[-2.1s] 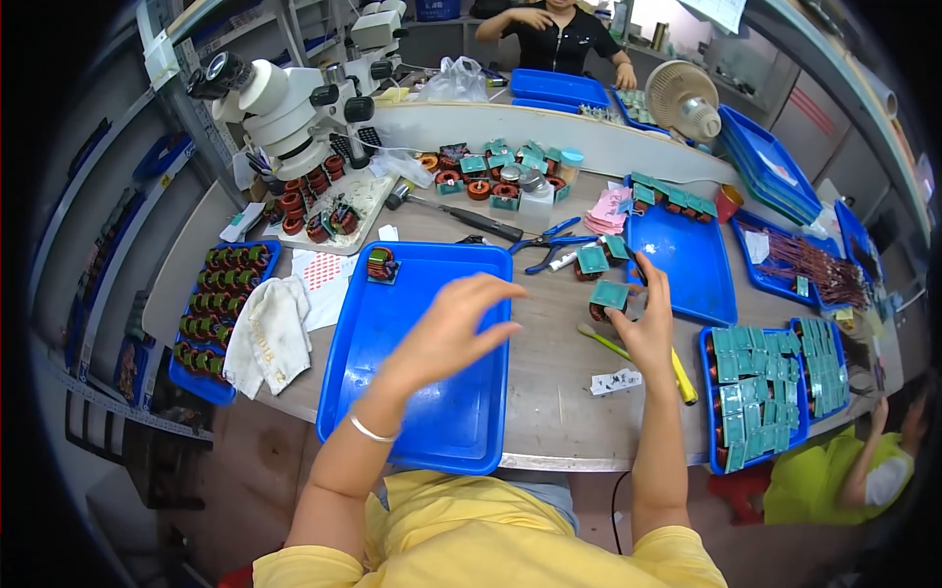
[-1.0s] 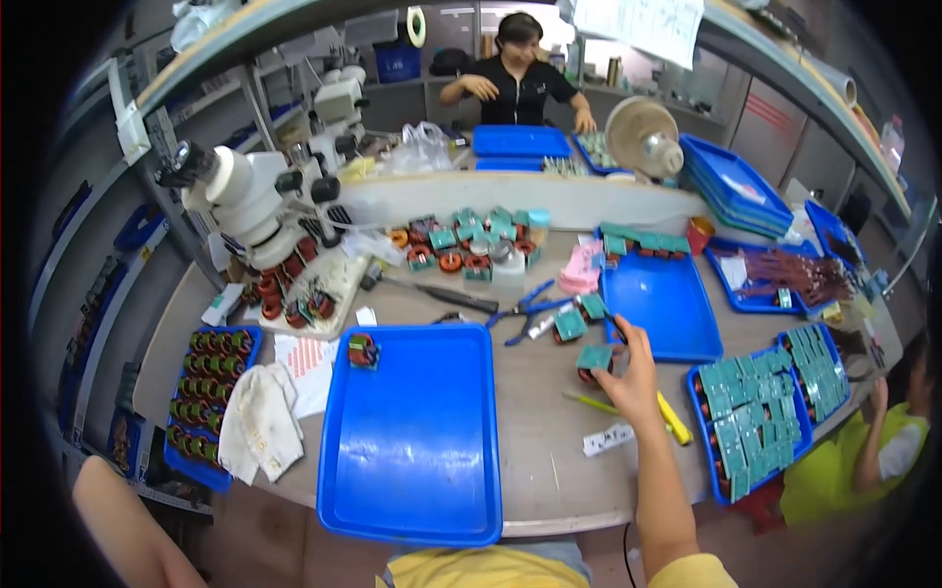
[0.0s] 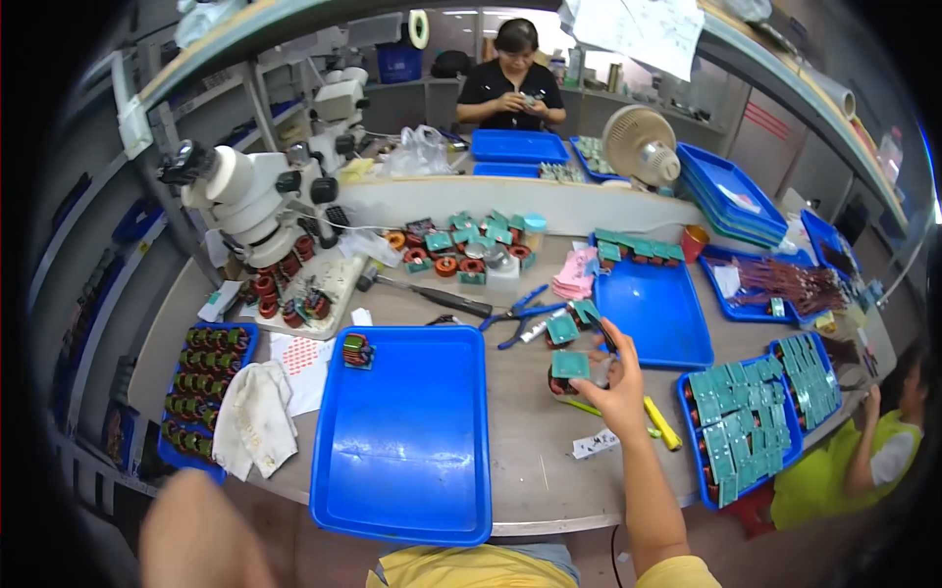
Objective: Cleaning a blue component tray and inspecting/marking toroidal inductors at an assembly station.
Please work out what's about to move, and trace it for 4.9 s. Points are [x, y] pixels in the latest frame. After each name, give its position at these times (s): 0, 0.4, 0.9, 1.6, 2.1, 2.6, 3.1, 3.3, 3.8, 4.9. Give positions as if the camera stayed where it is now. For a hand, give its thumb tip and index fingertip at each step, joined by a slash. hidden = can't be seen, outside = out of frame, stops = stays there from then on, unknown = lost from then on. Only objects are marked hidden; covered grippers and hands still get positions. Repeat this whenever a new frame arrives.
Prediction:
copper toroidal inductor on green board: [568, 372] [535, 411] [530, 440] [524, 438] [515, 443] [517, 443] [517, 454] stops
black tweezers: [605, 337] [584, 346] [597, 384] [587, 404] [576, 408] [581, 396] [593, 443] [578, 453] [568, 461] [572, 453]
left hand: [336, 425]/[306, 370] [532, 456]/[510, 382] [535, 480]/[521, 403] [523, 452]/[520, 409] [515, 438]/[515, 420] [527, 460]/[518, 415] [534, 484]/[508, 424] stops
right hand: [569, 388]/[599, 323] [543, 422]/[582, 326] [539, 486]/[602, 365] [526, 477]/[593, 390] [521, 479]/[580, 397] [527, 479]/[583, 384] [577, 456]/[592, 431] [559, 462]/[575, 444] [547, 467]/[557, 447] [552, 459]/[563, 440]

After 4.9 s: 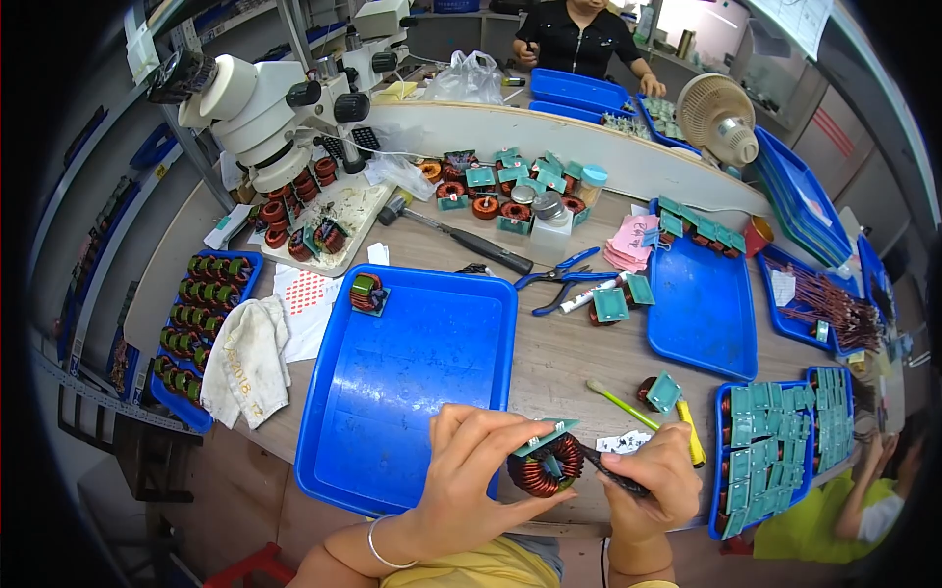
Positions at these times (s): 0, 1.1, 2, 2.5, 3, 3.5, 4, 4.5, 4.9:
copper toroidal inductor on green board: [545, 460] [555, 469] [550, 489] [556, 490] [564, 491] [552, 487] [549, 491] [552, 498] [551, 499]
black tweezers: [612, 472] [642, 433] [622, 431] [627, 439] [641, 468] [658, 472] [612, 493] [599, 496] [598, 496]
left hand: [559, 489]/[545, 428] [559, 516]/[561, 423] [560, 527]/[570, 451] [553, 541]/[562, 445] [552, 523]/[569, 451] [553, 514]/[566, 454] [553, 522]/[572, 462] [555, 527]/[578, 470] [548, 527]/[579, 470]
right hand: [585, 472]/[607, 457] [615, 481]/[643, 425] [557, 526]/[624, 418] [548, 536]/[625, 426] [545, 524]/[647, 459] [632, 491]/[659, 450] [586, 512]/[613, 483] [581, 505]/[593, 483] [584, 499]/[588, 483]

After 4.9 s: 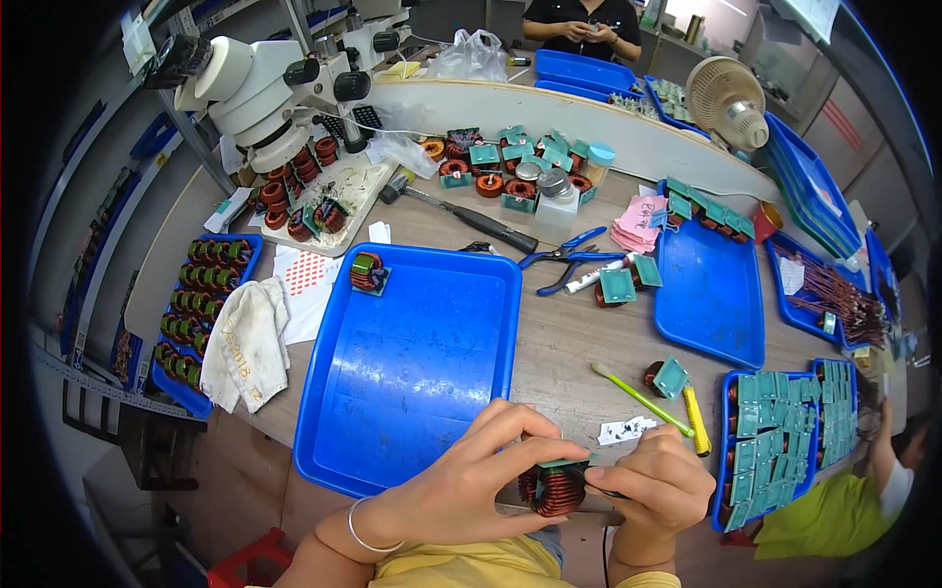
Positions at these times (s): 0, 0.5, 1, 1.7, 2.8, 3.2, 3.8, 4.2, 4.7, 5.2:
copper toroidal inductor on green board: [553, 487] [547, 458] [547, 457] [558, 461] [581, 489] [581, 481] [554, 455] [553, 453] [557, 459] [558, 459]
black tweezers: [602, 485] [612, 458] [673, 417] [627, 400] [658, 451] [657, 424] [659, 384] [639, 389] [645, 392] [658, 394]
left hand: [550, 516]/[583, 457] [554, 488]/[564, 427] [548, 497]/[558, 410] [542, 501]/[545, 412] [558, 526]/[571, 454] [559, 522]/[559, 440] [543, 505]/[542, 410] [539, 501]/[537, 406] [543, 501]/[538, 420] [538, 487]/[537, 419]
right hand: [587, 488]/[592, 471] [602, 473]/[622, 452] [684, 445]/[682, 405] [554, 504]/[628, 390] [555, 523]/[653, 450] [570, 520]/[659, 421] [582, 482]/[643, 396] [544, 495]/[621, 401] [553, 490]/[625, 406] [554, 487]/[636, 405]

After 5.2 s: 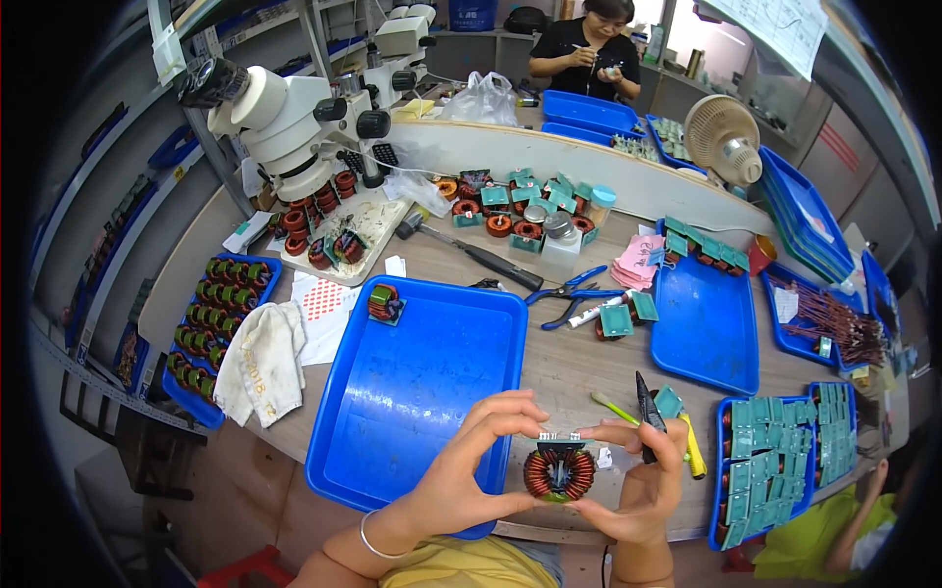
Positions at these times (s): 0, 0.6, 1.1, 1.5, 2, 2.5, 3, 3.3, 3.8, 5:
copper toroidal inductor on green board: [559, 469] [536, 451] [418, 312] stops
copper toroidal inductor on green board: [614, 322] [614, 322] [614, 322] [618, 325] [604, 381] [556, 466] [571, 463] [567, 463] [566, 476] [567, 490]
black tweezers: [649, 413] [614, 399] [714, 364] [717, 360] [693, 355] [640, 416] [666, 409] [656, 410] [662, 422] [670, 439]
left hand: [540, 500]/[541, 436] [521, 474]/[547, 438] [422, 327]/[419, 289] [603, 344]/[607, 310] [594, 390]/[595, 325] [546, 479]/[547, 406] [552, 503]/[570, 425] [548, 504]/[558, 427] [551, 521]/[551, 438] [545, 532]/[556, 440]
right hand: [555, 499]/[629, 422] [560, 456]/[608, 377] [688, 373]/[714, 340] [690, 367]/[714, 335] [642, 409]/[682, 355] [550, 497]/[620, 432] [558, 508]/[653, 423] [548, 506]/[640, 422] [551, 510]/[648, 434] [546, 524]/[660, 454]

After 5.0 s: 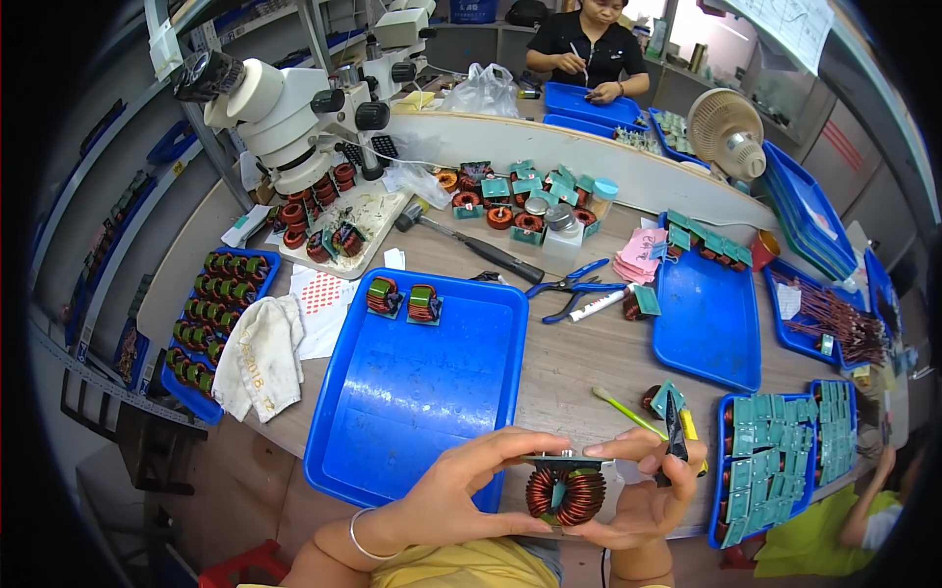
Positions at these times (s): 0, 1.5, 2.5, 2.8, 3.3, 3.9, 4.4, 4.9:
copper toroidal inductor on green board: [567, 490] [562, 502] [546, 468] [550, 471] [554, 481] [566, 483] [568, 482] [576, 487]
black tweezers: [673, 438] [676, 444] [648, 445] [651, 453] [652, 452] [640, 410] [662, 422] [673, 429]
left hand: [544, 531]/[556, 437] [549, 547]/[556, 457] [557, 503]/[555, 433] [553, 515]/[548, 437] [556, 518]/[563, 430] [552, 520]/[558, 441] [550, 524]/[554, 437] [554, 533]/[560, 442]
right hand: [545, 523]/[662, 454] [587, 552]/[670, 460] [662, 489]/[664, 448] [667, 492]/[668, 454] [660, 492]/[666, 456] [549, 524]/[644, 416] [547, 532]/[675, 424] [552, 546]/[686, 431]

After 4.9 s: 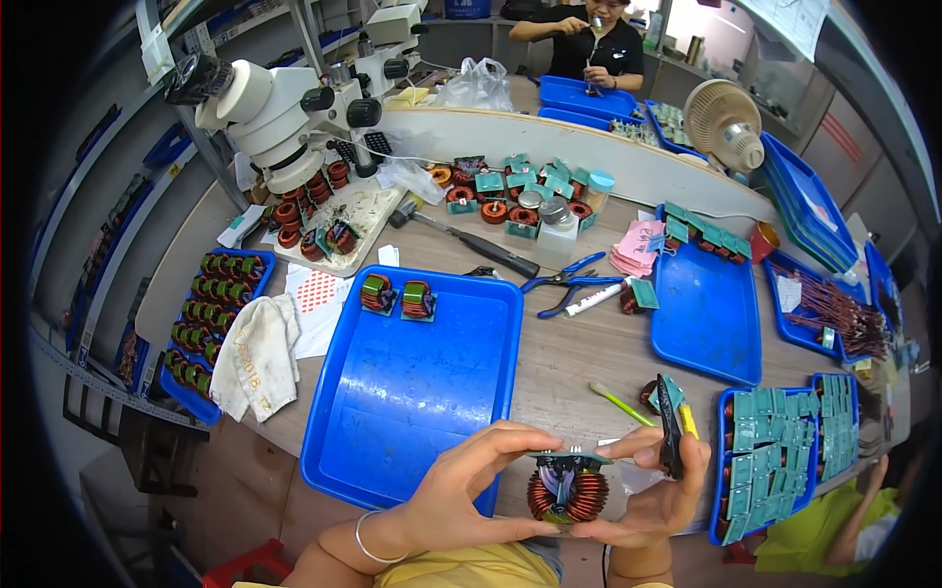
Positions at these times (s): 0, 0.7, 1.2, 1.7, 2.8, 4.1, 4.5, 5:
copper toroidal inductor on green board: [568, 487] [576, 494] [573, 488] [566, 470] [559, 468] [556, 474] stops
black tweezers: [670, 426] [684, 443] [675, 457] [635, 468] [599, 478] stops
left hand: [548, 533]/[553, 440] [551, 535]/[562, 448] [554, 534]/[568, 445] [557, 510]/[560, 428] [554, 502]/[568, 436] [554, 512]/[564, 442] stops
right hand: [547, 546]/[683, 429] [548, 548]/[705, 450] [659, 526]/[692, 459] [654, 506]/[649, 485] [601, 507]/[615, 484] [600, 499]/[616, 482] [598, 500]/[614, 480] [592, 501]/[609, 488]

